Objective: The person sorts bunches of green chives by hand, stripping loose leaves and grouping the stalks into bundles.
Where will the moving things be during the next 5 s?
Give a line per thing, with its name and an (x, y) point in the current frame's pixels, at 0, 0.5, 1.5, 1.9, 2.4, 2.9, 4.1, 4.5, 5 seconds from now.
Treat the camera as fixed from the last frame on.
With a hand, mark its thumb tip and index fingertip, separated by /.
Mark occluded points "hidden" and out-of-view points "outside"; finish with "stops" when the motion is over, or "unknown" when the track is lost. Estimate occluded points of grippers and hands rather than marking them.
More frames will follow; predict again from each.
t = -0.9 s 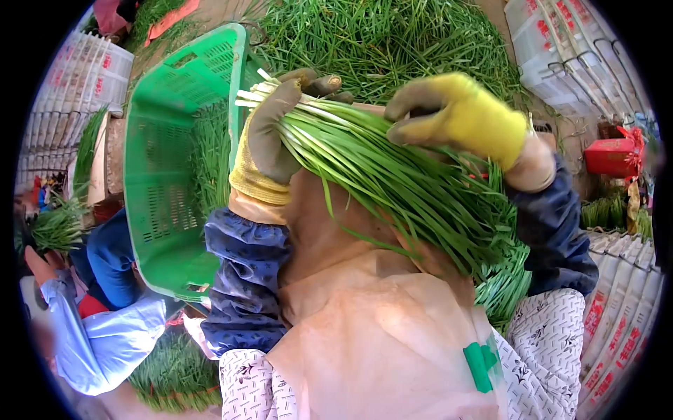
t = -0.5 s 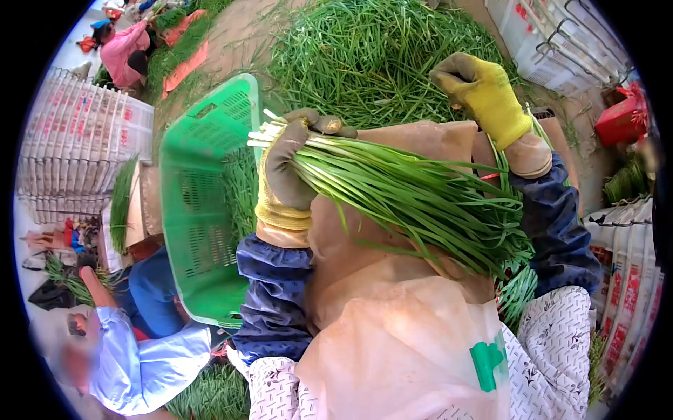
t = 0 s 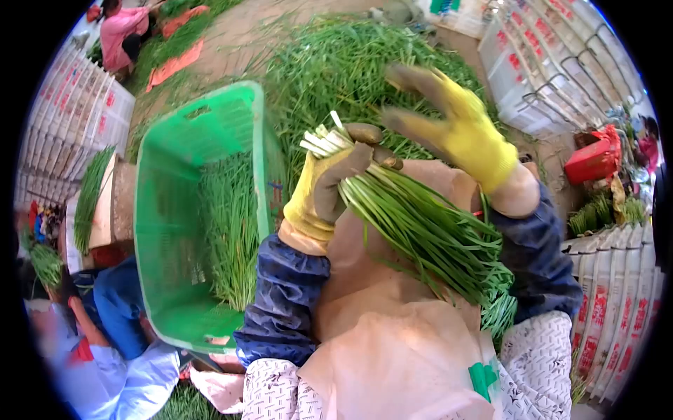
bunch of green chives: (410, 215) (365, 86) (599, 223) (586, 298) (597, 322) (593, 305) (512, 237) (525, 232) (525, 232)
left hand: (363, 151)/(374, 134) (165, 54)/(188, 22) (553, 154)/(555, 142) (516, 185)/(519, 177) (515, 167)/(519, 165) (510, 169)/(515, 166) (558, 186)/(558, 177) (532, 197)/(535, 192) (540, 206)/(538, 194)
right hand: (403, 144)/(397, 116) (492, 208)/(537, 154) (624, 215)/(634, 210) (617, 273)/(618, 264) unknown

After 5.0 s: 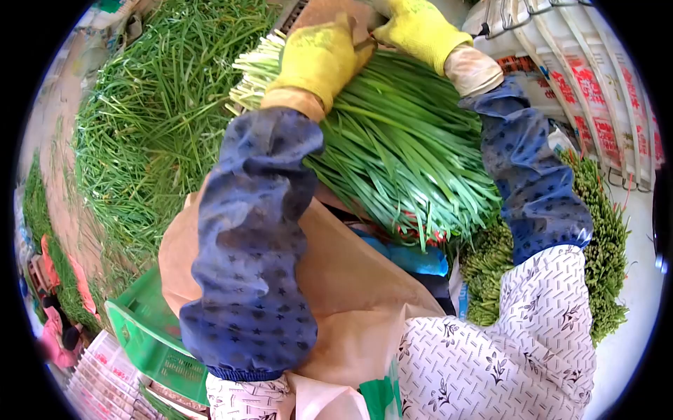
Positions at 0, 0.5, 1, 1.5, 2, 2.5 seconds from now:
red plastic tie string: hidden (366, 44) (291, 179) (360, 49) (298, 191) (358, 54)
left hand: (367, 43)/(350, 29) (368, 54)/(353, 45) (361, 50)/(343, 50) (366, 58)/(349, 45) (365, 58)/(341, 54) (358, 66)/(340, 53)
right hand: (374, 31)/(377, 24) (360, 165)/(343, 151) (295, 253)/(285, 242) (289, 193)/(280, 189) (305, 247)/(294, 232) (290, 199)/(288, 190)

